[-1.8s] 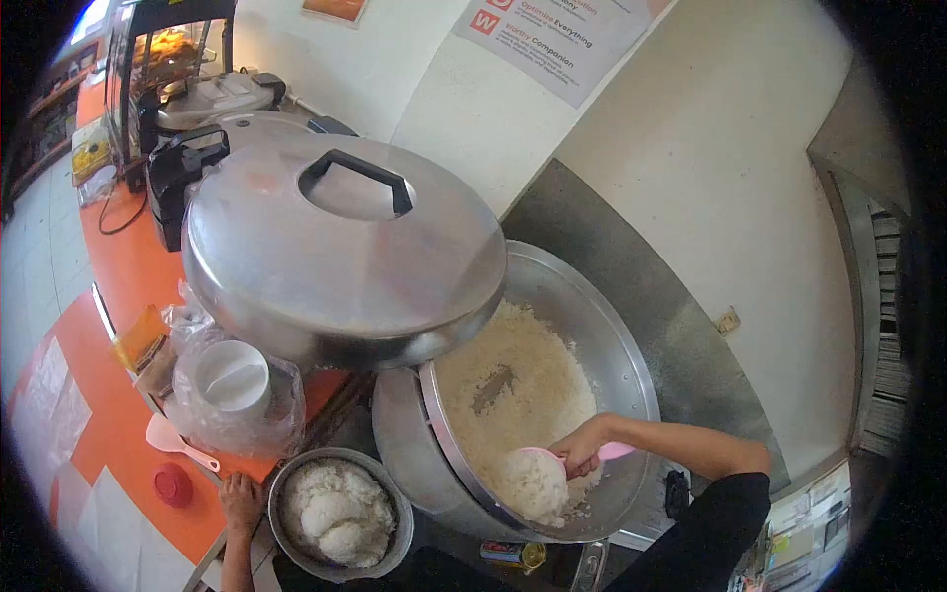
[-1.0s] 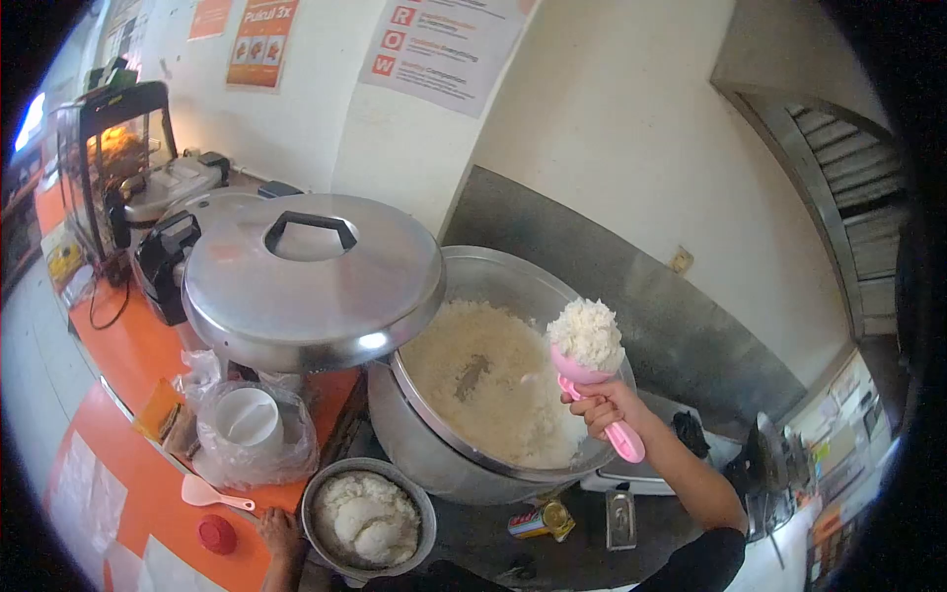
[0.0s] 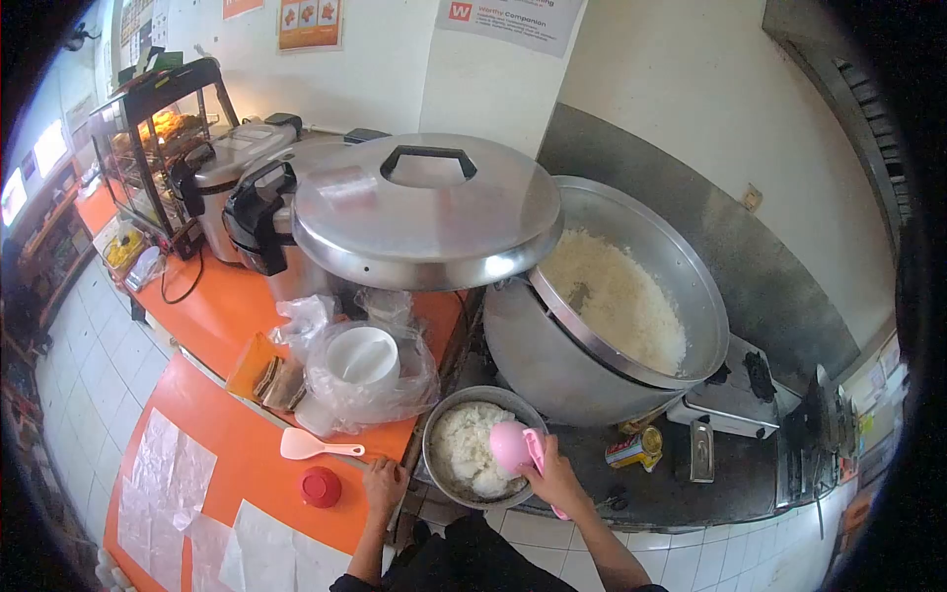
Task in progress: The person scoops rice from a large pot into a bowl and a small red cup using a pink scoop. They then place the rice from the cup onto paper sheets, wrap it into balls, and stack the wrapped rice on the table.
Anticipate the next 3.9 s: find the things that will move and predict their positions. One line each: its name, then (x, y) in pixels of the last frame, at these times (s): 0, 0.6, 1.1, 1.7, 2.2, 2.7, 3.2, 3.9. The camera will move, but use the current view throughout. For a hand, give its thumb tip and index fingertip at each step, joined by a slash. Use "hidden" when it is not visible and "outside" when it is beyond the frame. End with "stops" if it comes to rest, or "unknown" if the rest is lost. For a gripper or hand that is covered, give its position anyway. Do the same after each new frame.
pink round scoop: (521, 451) (521, 440) (499, 465) (543, 458) (722, 275) (644, 291) (652, 295) (649, 315)
right hand: (520, 468)/(543, 443) (523, 452)/(541, 429) (498, 472)/(513, 452) (554, 478)/(564, 448) (742, 311)/(756, 281) (651, 290)/(651, 272) (665, 300)/(662, 300) (663, 319)/(660, 321)

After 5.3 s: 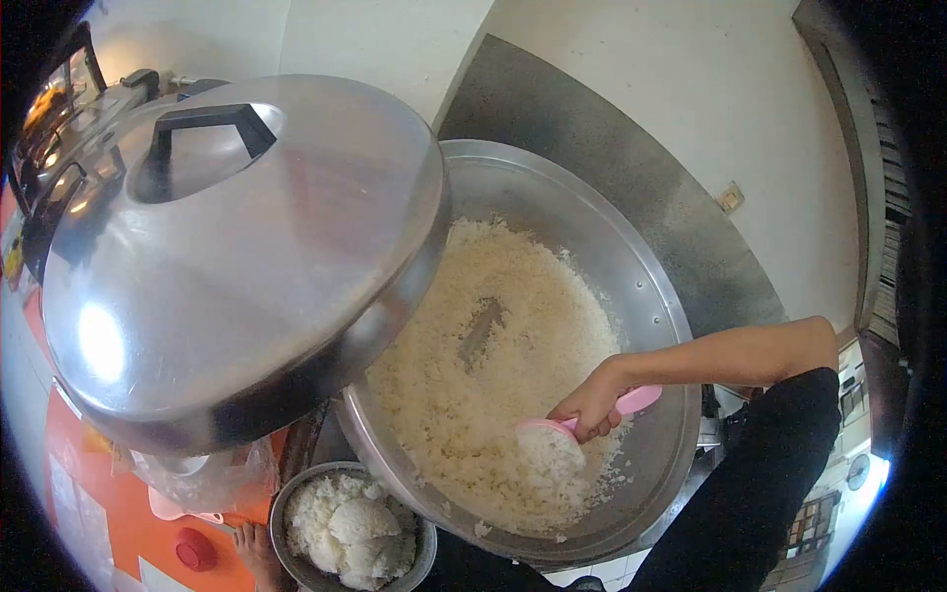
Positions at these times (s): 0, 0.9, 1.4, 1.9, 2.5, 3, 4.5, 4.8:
pink round scoop: (559, 432) (529, 424) (628, 368) (703, 574) (411, 565) (354, 554) (386, 552) (379, 578)
left hand: (275, 537)/(262, 531) (274, 539)/(260, 526) (275, 546)/(267, 534) (268, 531)/(262, 530) outside unknown
right hand: (588, 445)/(566, 449) (525, 456)/(536, 445) (626, 379)/(615, 387) (700, 586)/(675, 590) (420, 574)/(429, 572) (364, 576)/(382, 552) (396, 573)/(409, 548) outside/(410, 576)

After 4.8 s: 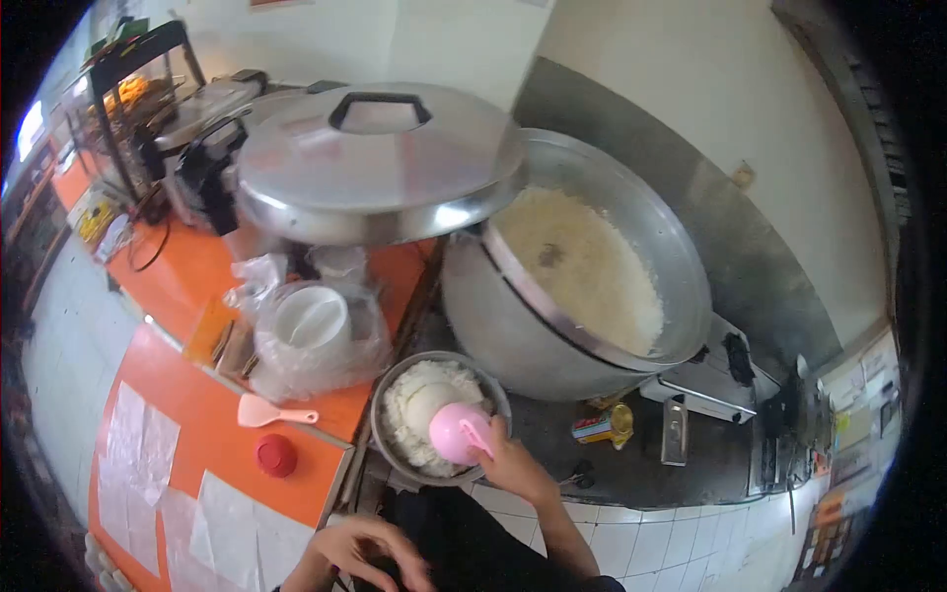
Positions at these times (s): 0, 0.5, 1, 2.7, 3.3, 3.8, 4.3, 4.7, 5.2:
pink round scoop: (466, 432) (679, 297) (604, 215) hidden (534, 216) (530, 226) (523, 232) (513, 246) (510, 253)
left hand: outside/(408, 570) (336, 452)/(335, 450) (354, 448)/(335, 449) unknown
right hand: (477, 449)/(491, 434) (716, 327)/(719, 274) (609, 228)/(617, 213) unknown

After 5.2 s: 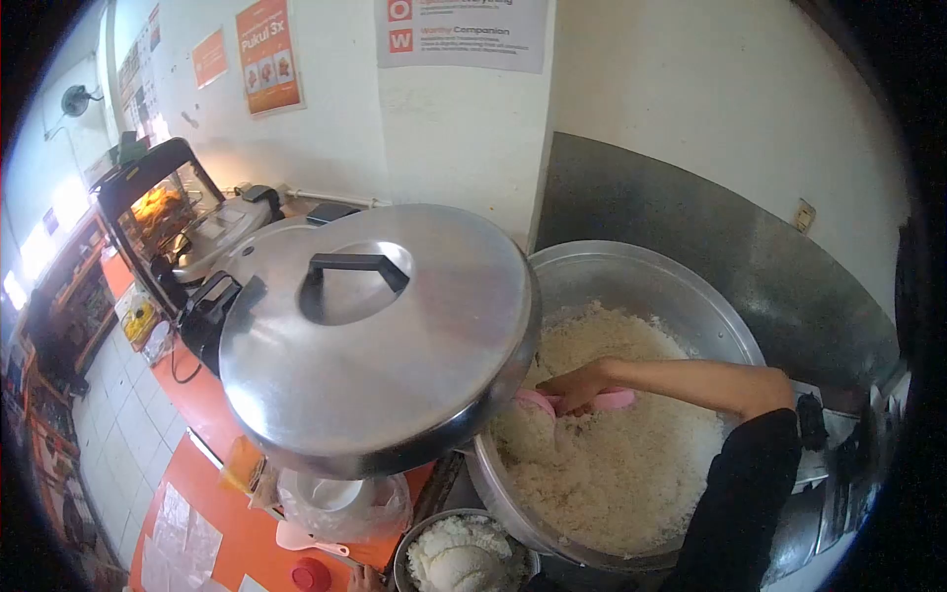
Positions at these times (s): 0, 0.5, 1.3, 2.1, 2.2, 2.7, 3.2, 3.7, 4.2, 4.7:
pink round scoop: (542, 404) (547, 427) (618, 461) (727, 495) (729, 528) outside outside outside outside outside
left hand: (385, 576)/(371, 568) (383, 581)/(371, 570) (378, 575)/(371, 575) (373, 577)/(371, 575) (374, 580)/(374, 578) (376, 589)/(376, 589) (374, 590)/(375, 590) (375, 589)/(375, 588) outside outside
right hand: (556, 416)/(530, 400) (566, 434)/(534, 417) (630, 484)/(634, 475) (721, 504)/(709, 512) (725, 534)/(708, 544) outside outside outside outside outside

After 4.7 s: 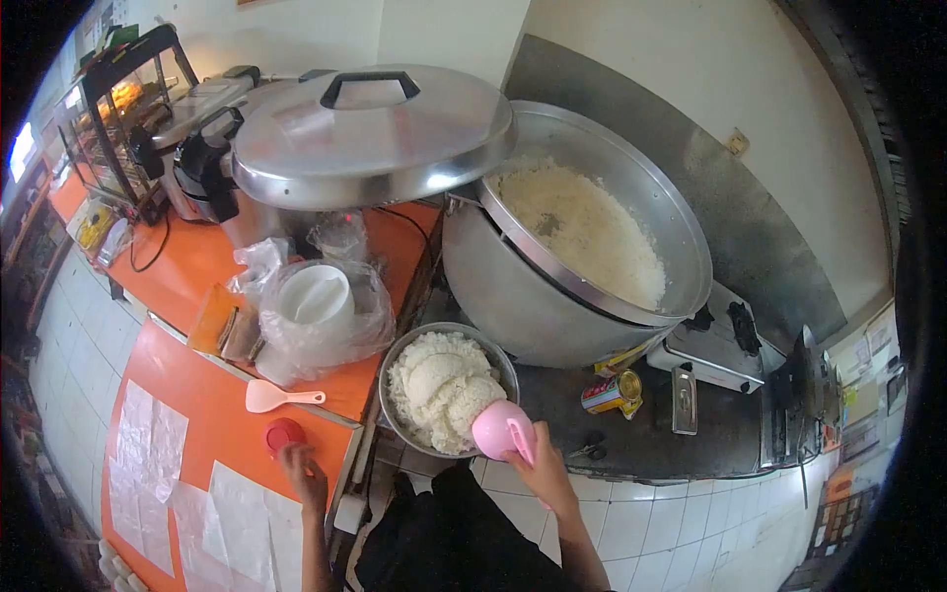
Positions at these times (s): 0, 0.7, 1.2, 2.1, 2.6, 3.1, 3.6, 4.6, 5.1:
pink round scoop: (507, 434) (644, 211) (572, 185) (526, 199) (520, 222) (547, 264) (597, 269) (696, 274) (527, 386)
left hand: (311, 457)/(309, 453) (345, 436)/(344, 439) (347, 439)/(345, 441) (347, 438)/(344, 437) (347, 437)/(345, 437) (348, 434)/(344, 434) (348, 434)/(345, 431) (370, 500)/(373, 502) (460, 562)/(479, 556)
right hand: (506, 453)/(531, 428) (669, 231)/(668, 196) (576, 198)/(580, 178) (541, 212)/(525, 201) (539, 230)/(516, 227) (565, 267)/(536, 259) (618, 288)/(614, 284) (689, 292)/(673, 299) (524, 396)/(522, 384)

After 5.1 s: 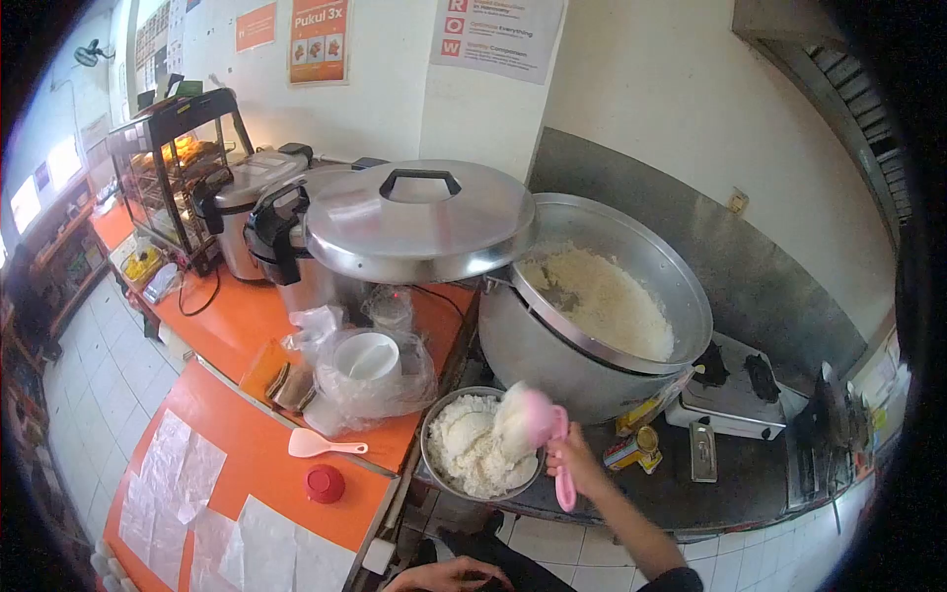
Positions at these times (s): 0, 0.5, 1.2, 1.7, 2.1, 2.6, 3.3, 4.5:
pink round scoop: (550, 431) (487, 436) (585, 473) (566, 463) stops
small red cup: (324, 484) (324, 484) (330, 485) (323, 486) (286, 531) (304, 575) (407, 496) (470, 456)
pale pink rice paddle: (320, 444) (320, 444) (320, 444) (320, 444) (320, 444) (313, 444) (506, 463) (539, 483)
left hand: (487, 584)/(505, 581) (390, 548)/(397, 540) (343, 502)/(320, 472) (338, 493)/(313, 476) (280, 532)/(268, 530) (298, 581)/(288, 576) (427, 518)/(385, 478) (480, 481)/(460, 437)
right hand: (548, 440)/(546, 431) (488, 454)/(498, 425) (584, 483)/(604, 463) (569, 479)/(585, 466) (461, 485)/(453, 486) (329, 461)/(319, 447) (520, 503)/(509, 481) (553, 506)/(539, 505)

